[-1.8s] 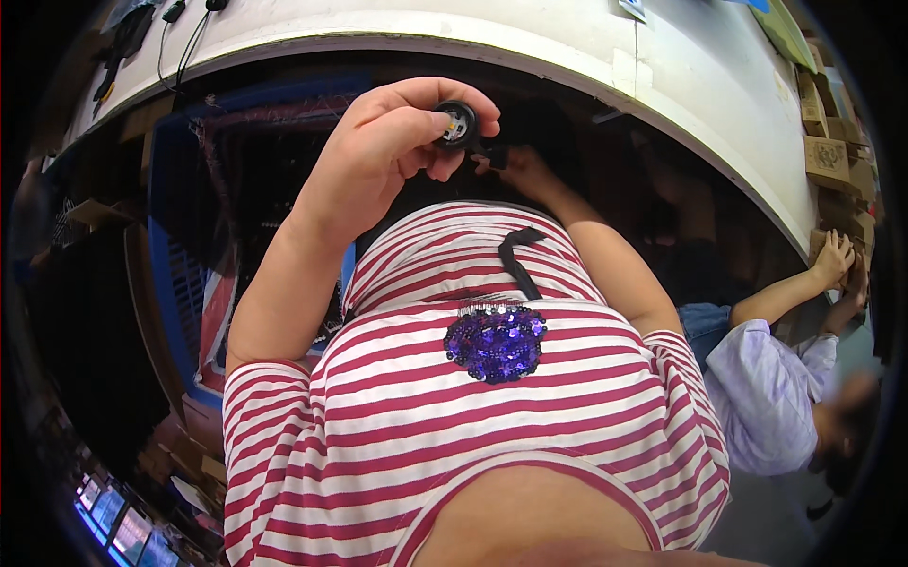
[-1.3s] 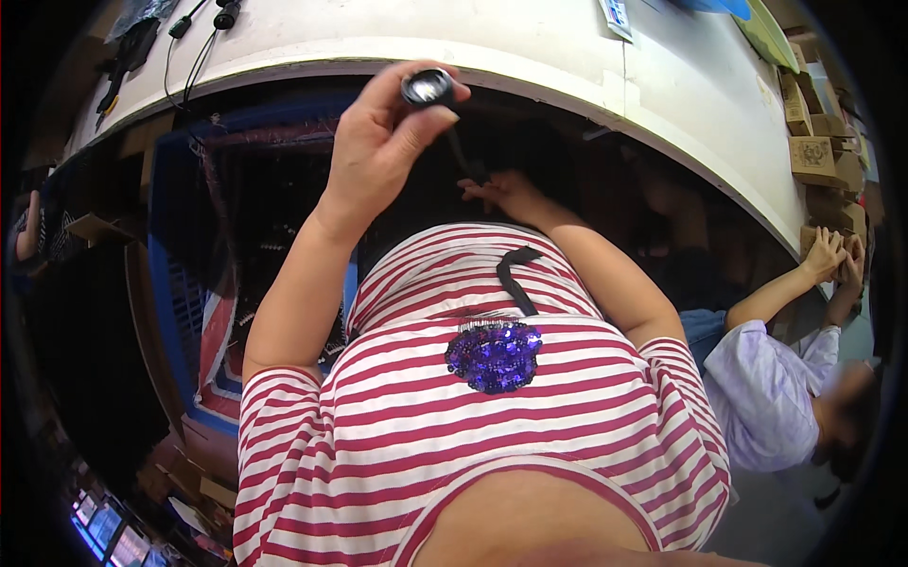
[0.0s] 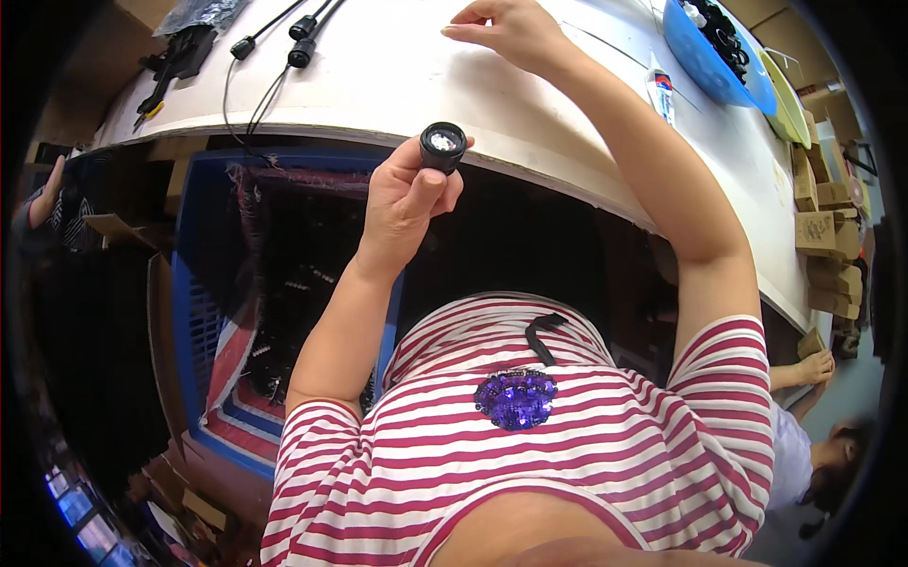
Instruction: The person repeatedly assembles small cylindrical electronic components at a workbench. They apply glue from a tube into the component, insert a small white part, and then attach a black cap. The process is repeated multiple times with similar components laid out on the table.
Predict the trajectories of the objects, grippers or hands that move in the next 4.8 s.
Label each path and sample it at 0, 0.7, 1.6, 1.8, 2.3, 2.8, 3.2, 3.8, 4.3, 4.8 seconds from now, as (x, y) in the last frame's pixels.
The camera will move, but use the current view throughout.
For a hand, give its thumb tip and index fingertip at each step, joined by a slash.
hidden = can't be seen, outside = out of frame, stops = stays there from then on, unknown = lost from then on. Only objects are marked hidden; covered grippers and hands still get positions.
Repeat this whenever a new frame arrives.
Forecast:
black gooseneck lamp with cable: (441, 146) (609, 192) (595, 171) (580, 171) (538, 201) (540, 191) (557, 198) (591, 239) (599, 250) (594, 257)
small clear lens: hidden (581, 185) (544, 172) (531, 173) (511, 190) (529, 176) (552, 180) hidden hidden hidden
black ring cap: hidden hidden hidden hidden (571, 107) (590, 108) (585, 168) (599, 222) (613, 227) hidden
left hand: (437, 173)/(467, 149) (577, 212)/(565, 196) (549, 196)/(548, 185) (536, 198)/(540, 184) (509, 220)/(528, 202) (524, 202)/(538, 186) (548, 209)/(552, 193) (581, 248)/(583, 224) (594, 261)/(592, 237) (572, 239)/(568, 206)
right hand: (457, 33)/(464, 31) (604, 195)/(584, 147) (704, 47)/(706, 42) (722, 45)/(724, 45) (580, 99)/(592, 113) (584, 117)/(579, 94) (597, 184)/(581, 143) (605, 251)/(605, 204) (609, 262)/(624, 220) (608, 242)/(630, 234)

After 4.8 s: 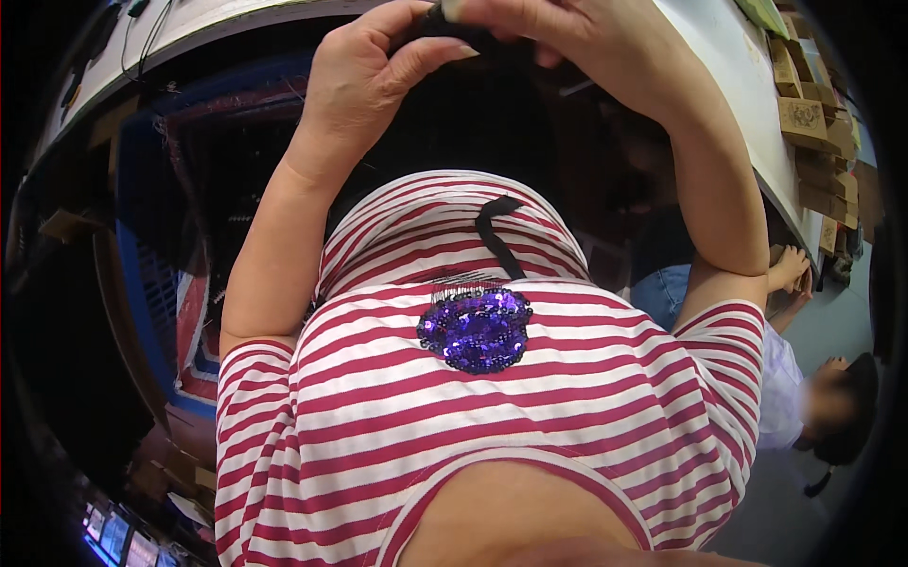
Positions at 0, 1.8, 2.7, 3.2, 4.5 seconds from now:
black gooseneck lamp with cable: (443, 23) (744, 48) (766, 24) stops
black gooseneck lamp with cable: outside outside hidden hidden (349, 39)
left hand: (450, 47)/(446, 22) outside outside unknown
right hand: (471, 12)/(522, 21) (758, 86)/(755, 67) outside outside (436, 109)/(450, 59)

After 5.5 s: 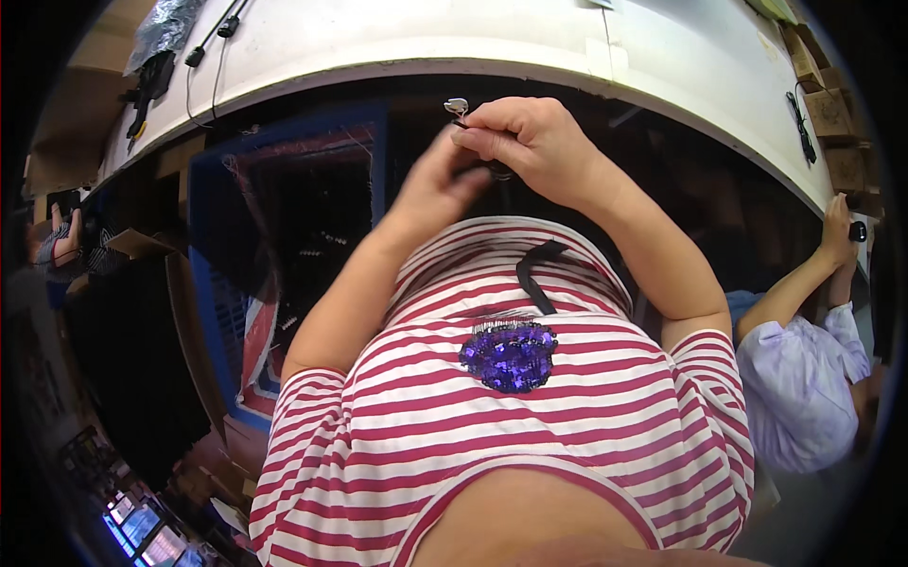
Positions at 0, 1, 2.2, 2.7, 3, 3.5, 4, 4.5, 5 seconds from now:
black gooseneck lamp with cable: (485, 160) (527, 170) (515, 166) (461, 126) (467, 142) (461, 118) (458, 128) stops
left hand: (484, 167)/(483, 122) (458, 153)/(452, 151) (460, 153)/(462, 151) (448, 118)/(458, 119) (458, 144)/(457, 142) (456, 124)/(460, 128) (451, 126)/(458, 128) (457, 123)/(464, 131) (457, 124)/(460, 135)
right hand: (466, 141)/(469, 140) (485, 153)/(493, 166) (485, 147)/(483, 157) (485, 134)/(479, 121) (493, 152)/(484, 142) (499, 141)/(487, 129) (504, 143)/(486, 135) (502, 143)/(492, 130) (500, 143)/(484, 131)

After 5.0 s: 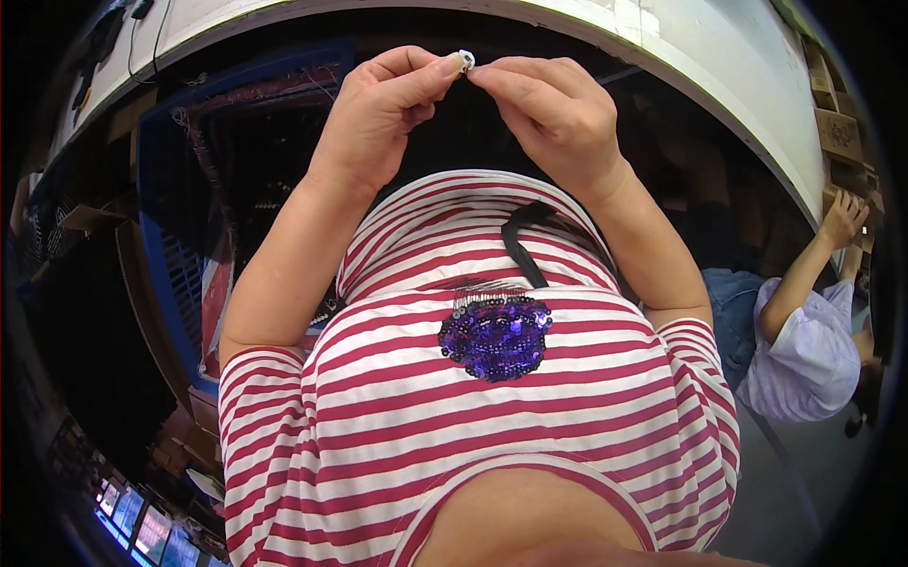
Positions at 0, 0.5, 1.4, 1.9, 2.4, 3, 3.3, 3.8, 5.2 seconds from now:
black gooseneck lamp with cable: (467, 67) (494, 104) (435, 70) (404, 73) (414, 100) (424, 96) (415, 96) (417, 85) (430, 58)
white glue tube: hidden hidden outside (515, 109) (506, 146) (516, 147) (507, 146) (599, 163) (631, 116)
left hand: (450, 63)/(451, 78) (479, 120)/(458, 54) (482, 86)/(471, 67) (486, 82)/(487, 60) (489, 120)/(485, 97) (494, 119)/(490, 95) (486, 118)/(482, 94) (473, 116)/(485, 74) (486, 93)/(486, 60)
right hand: (499, 91)/(484, 76) (496, 62)/(489, 51) outside (515, 66)/(521, 72) (489, 106)/(516, 111) (498, 102)/(523, 112) (486, 100)/(513, 110) (535, 97)/(554, 146) (571, 44)/(557, 92)

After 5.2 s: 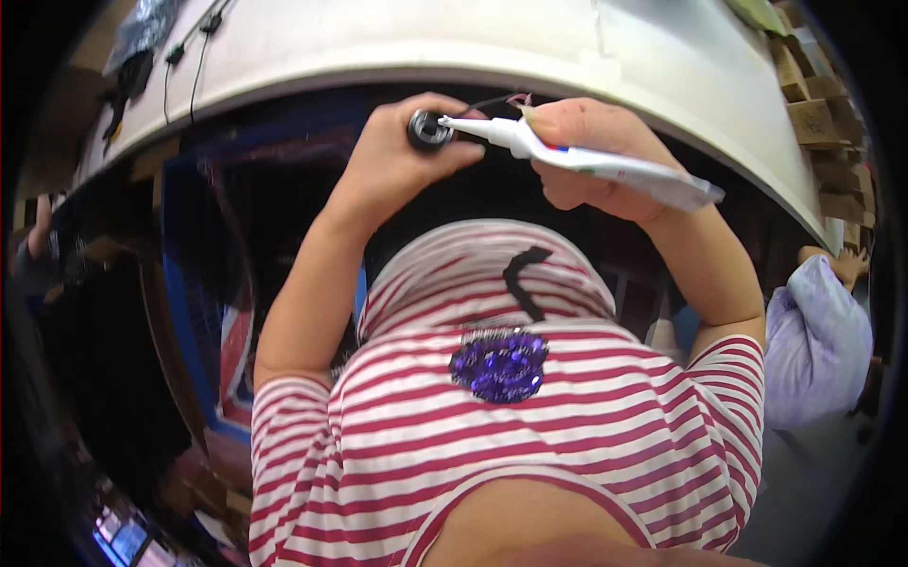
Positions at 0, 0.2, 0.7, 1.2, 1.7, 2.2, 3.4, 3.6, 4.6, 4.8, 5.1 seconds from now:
black gooseneck lamp with cable: (428, 129) (446, 120) (465, 134) (422, 100) (423, 93) (416, 92) (387, 58) (412, 59) (397, 72) (395, 80) (392, 93)
white glue tube: (589, 160) (595, 53) (586, 2) outside stops
small clear lens: hidden hidden hidden hidden hidden hidden (388, 12) (404, 29) (397, 58) (394, 67) (390, 82)
black ring cap: hidden hidden hidden hidden hidden hidden hidden hidden outside outside (462, 5)
left hand: (476, 156)/(474, 127) (477, 149)/(486, 107) (489, 164)/(499, 98) (464, 110)/(453, 43) (475, 111)/(456, 33) (460, 125)/(447, 47) (382, 68)/(404, 55) (413, 78)/(420, 67) (396, 72)/(417, 65) (393, 82)/(414, 72) (387, 105)/(413, 84)
right hand: (532, 111)/(526, 151) (590, 2)/(576, 25) outside (480, 204)/(460, 159) (463, 206)/(461, 200) (460, 211)/(462, 209) (403, 14)/outside (426, 37)/(402, 16) outside outside outside/(475, 9)

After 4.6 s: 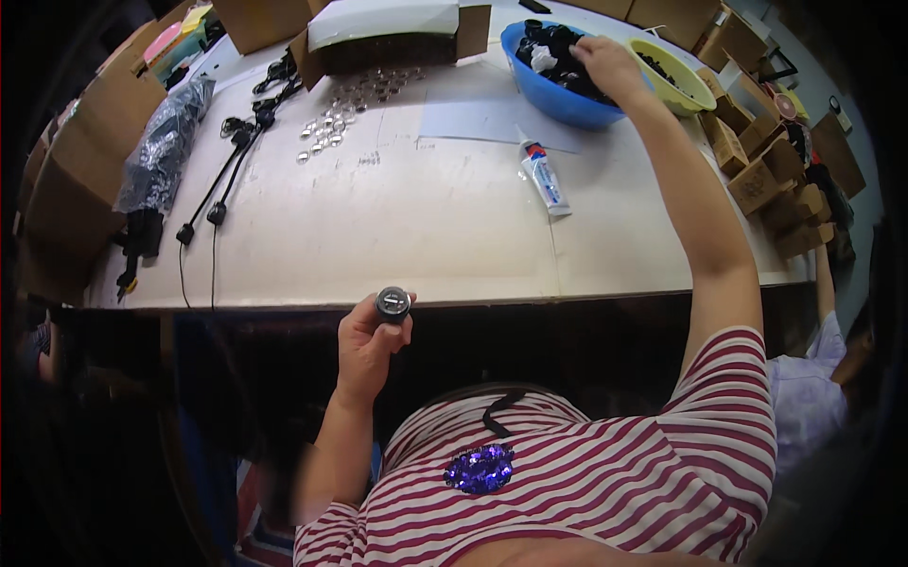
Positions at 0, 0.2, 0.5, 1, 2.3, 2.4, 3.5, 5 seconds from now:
black gooseneck lamp with cable: (393, 305) (396, 303) (406, 302) (440, 274) (457, 285) (456, 283) (710, 186) (710, 186)
small clear lens: (393, 301) (392, 309) (391, 324) (413, 312) hidden hidden hidden hidden
black ring cap: (576, 51) (472, 152) (438, 224) (432, 291) (497, 340) (498, 339) (685, 159) (685, 159)
pile of clear lenses: (348, 109) (348, 109) (348, 109) (348, 109) (348, 109) (348, 109) (348, 109) (322, 136)
left hand: (396, 324)/(408, 297) (396, 334)/(407, 303) (394, 353)/(408, 317) (412, 341)/(420, 314) (484, 359)/(483, 336) (486, 363)/(485, 340) outside/(655, 566) (311, 115)/(315, 112)
right hand: (567, 53)/(571, 53) (479, 142)/(481, 152) (433, 214)/(447, 220) (444, 305)/(415, 276) (497, 384)/(523, 348) (495, 372)/(518, 337) unknown

